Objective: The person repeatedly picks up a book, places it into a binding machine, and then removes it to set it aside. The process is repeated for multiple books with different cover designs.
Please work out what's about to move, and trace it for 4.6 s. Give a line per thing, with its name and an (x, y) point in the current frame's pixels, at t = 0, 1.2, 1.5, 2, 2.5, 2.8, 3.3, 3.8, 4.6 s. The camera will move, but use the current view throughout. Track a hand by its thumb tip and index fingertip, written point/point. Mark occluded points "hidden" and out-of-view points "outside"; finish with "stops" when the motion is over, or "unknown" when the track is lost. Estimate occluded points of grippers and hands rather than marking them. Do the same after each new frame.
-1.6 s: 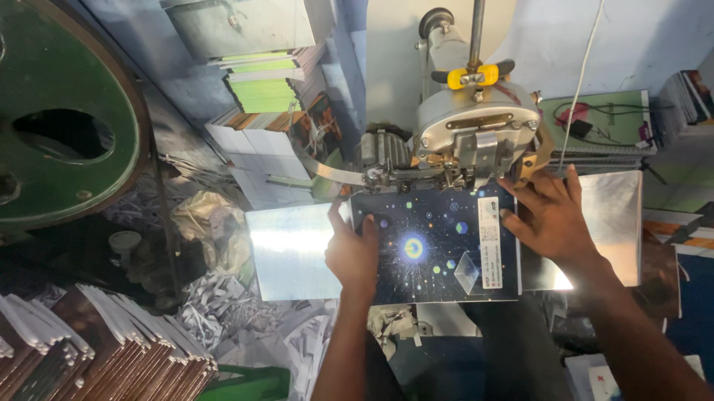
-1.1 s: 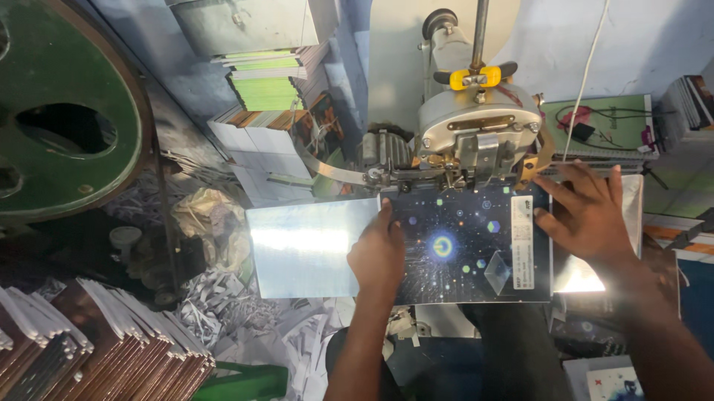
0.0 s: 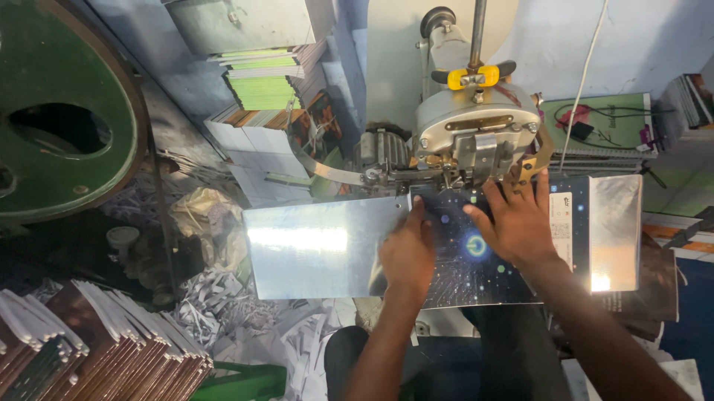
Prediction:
blue and white space-patterned notebook: (499, 242) (536, 244) (544, 247) (653, 235) outside outside outside outside outside
left hand: (426, 223)/(418, 198) (452, 229)/(448, 200) (445, 236)/(433, 223) (433, 237)/(434, 236) (429, 238)/(434, 235) (436, 239)/(434, 236) (438, 246)/(434, 243) (439, 246)/(435, 242) (432, 251)/(429, 223)
right hand: (471, 210)/(485, 181) (517, 228)/(516, 183) (539, 231)/(530, 185) (635, 222)/(623, 185) outside outside outside (703, 354)/outside (536, 250)/(532, 213)

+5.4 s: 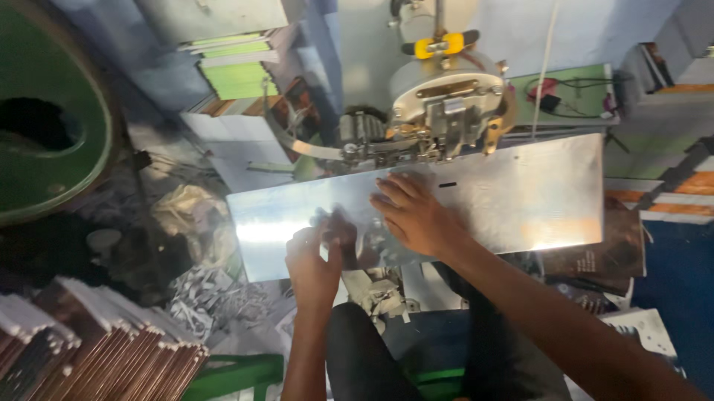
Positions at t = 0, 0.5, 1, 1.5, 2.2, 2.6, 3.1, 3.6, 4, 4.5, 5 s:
blue and white space-patterned notebook: hidden outside outside outside outside outside outside (176, 274) (220, 250) (238, 250) (232, 242)
left hand: (335, 240)/(322, 221) (268, 266)/(253, 248) (72, 314)/(30, 302) outside outside (40, 375)/(27, 356) (124, 372)/(118, 342) (112, 273)/(75, 251) (165, 245)/(126, 227) (151, 264)/(137, 256) (191, 317)/(190, 292)
right hand: (387, 221)/(374, 199) (326, 208)/(311, 175) (318, 208)/(306, 172) (318, 213)/(306, 175) (301, 207)/(300, 172) (104, 285)/(125, 295) (132, 299)/(133, 287) (272, 241)/(263, 234) (308, 228)/(295, 214) (323, 229)/(311, 217) (318, 224)/(308, 211)

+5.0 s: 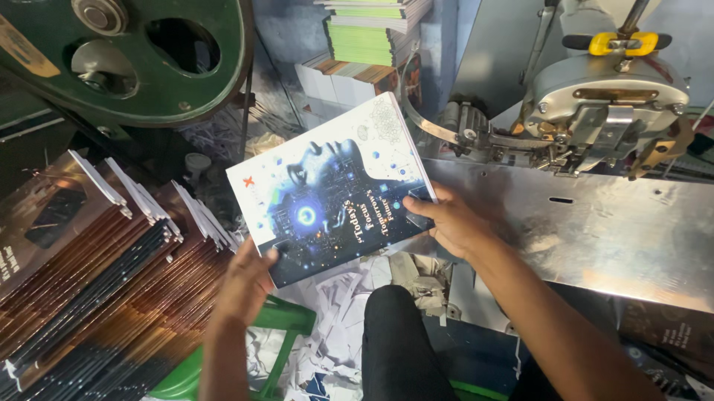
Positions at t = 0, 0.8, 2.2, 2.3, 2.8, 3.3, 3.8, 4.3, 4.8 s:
blue and white space-patterned notebook: (332, 192) (319, 203) (332, 180) (344, 184) (387, 201) (417, 208) (457, 213) (474, 215) (504, 217)
left hand: (275, 246)/(277, 225) (275, 256)/(270, 240) (255, 171)/(263, 168) (270, 159)/(276, 163) (321, 156)/(322, 157) (355, 159)/(352, 166) (390, 164)/(384, 174) (404, 166)/(398, 176) (432, 170)/(422, 183)
right hand: (408, 201)/(401, 187) (408, 202)/(403, 177) (392, 207)/(384, 192) (402, 201)/(394, 189) (446, 179)/(443, 179) (480, 187)/(483, 190) (527, 190)/(528, 193) (545, 189)/(548, 195) (581, 198)/(603, 207)

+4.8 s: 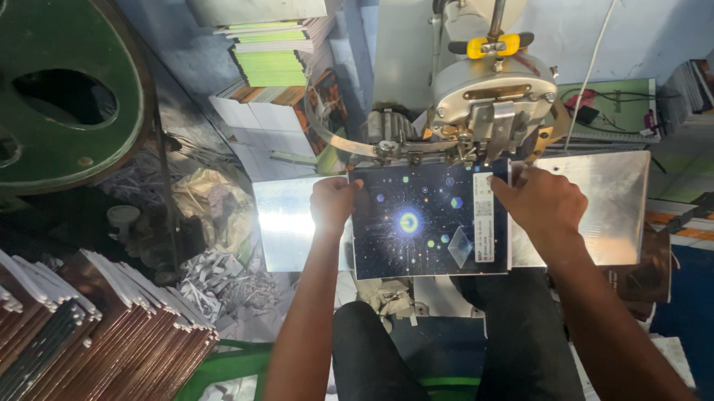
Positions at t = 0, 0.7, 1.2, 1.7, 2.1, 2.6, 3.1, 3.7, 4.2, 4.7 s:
blue and white space-patterned notebook: (430, 219) (439, 224) (469, 226) (484, 229) (517, 225) (540, 226) (546, 230) (666, 217) outside outside
left hand: (359, 184)/(352, 198) (367, 185)/(354, 196) (393, 204)/(394, 184) (407, 204)/(409, 182) (439, 207)/(442, 181) (458, 215)/(459, 188) (466, 225)/(466, 192) (555, 193)/(594, 226) (694, 265)/(693, 242) outside
right hand: (496, 187)/(516, 191) (502, 196)/(512, 160) (535, 198)/(545, 162) (552, 199)/(565, 165) (492, 203)/(503, 168) (511, 207)/(519, 165) (530, 219)/(530, 162) (662, 214)/(671, 189) outside outside

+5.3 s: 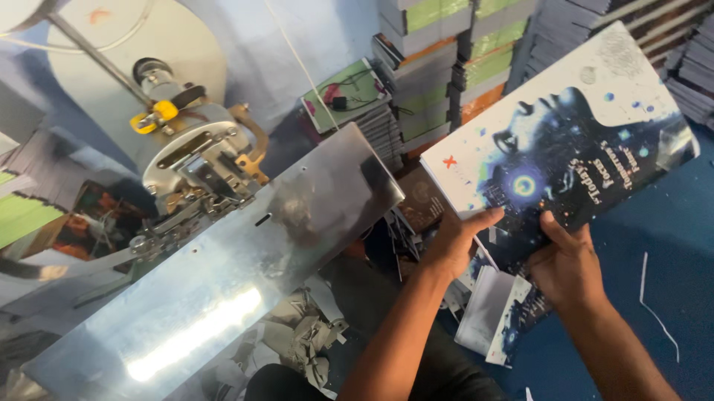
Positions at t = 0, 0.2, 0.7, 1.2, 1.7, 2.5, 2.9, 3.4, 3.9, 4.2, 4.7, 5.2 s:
blue and white space-patterned notebook: (560, 150) (581, 155) (605, 234) (529, 263) (493, 265) (493, 265) (493, 265) (493, 265) (493, 265) (493, 265) (493, 265) hidden
left hand: (498, 214)/(492, 185) (493, 212)/(493, 204) (480, 218)/(478, 204) (466, 219)/(466, 209) (450, 222)/(452, 211) (387, 196)/(387, 184) (336, 202)/(328, 187) (276, 237)/(266, 225) (224, 272)/(212, 260) (187, 294)/(186, 290) (141, 349)/(134, 355) outside
right hand: (543, 214)/(556, 187) (561, 219)/(577, 189) (600, 282)/(604, 265) (540, 300)/(552, 315) (539, 255)/(550, 259) (486, 176)/(501, 158) (414, 168)/(427, 138) (351, 199)/(352, 162) (277, 256)/(261, 217) (237, 296)/(207, 268) (174, 304)/(126, 284) (152, 325)/(120, 289)

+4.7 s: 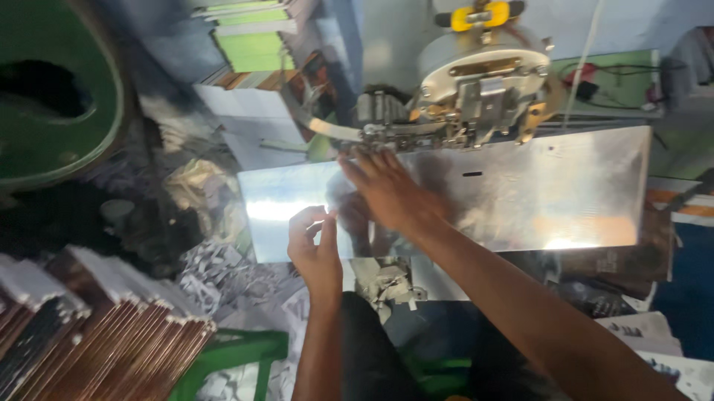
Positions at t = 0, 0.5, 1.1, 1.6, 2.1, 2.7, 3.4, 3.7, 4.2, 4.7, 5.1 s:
brown notebook with gold emblem: hidden outside outside outside outside outside (48, 366) (147, 316) (228, 265) (251, 251) (254, 241)
left hand: (332, 216)/(325, 216) (246, 249)/(241, 242) outside outside outside (38, 374)/(18, 349) outside/(38, 385) (68, 326)/(2, 306) (157, 280)/(122, 251) (160, 276)/(157, 264) (189, 304)/(196, 288)
right hand: (361, 196)/(343, 155) (339, 200)/(338, 156) (337, 202)/(336, 159) (336, 203)/(334, 161) (319, 211)/(331, 163) (98, 286)/(100, 291) (185, 309)/(168, 290) (251, 280)/(234, 261) (313, 247)/(298, 228) (333, 239)/(319, 218) (337, 230)/(324, 210)

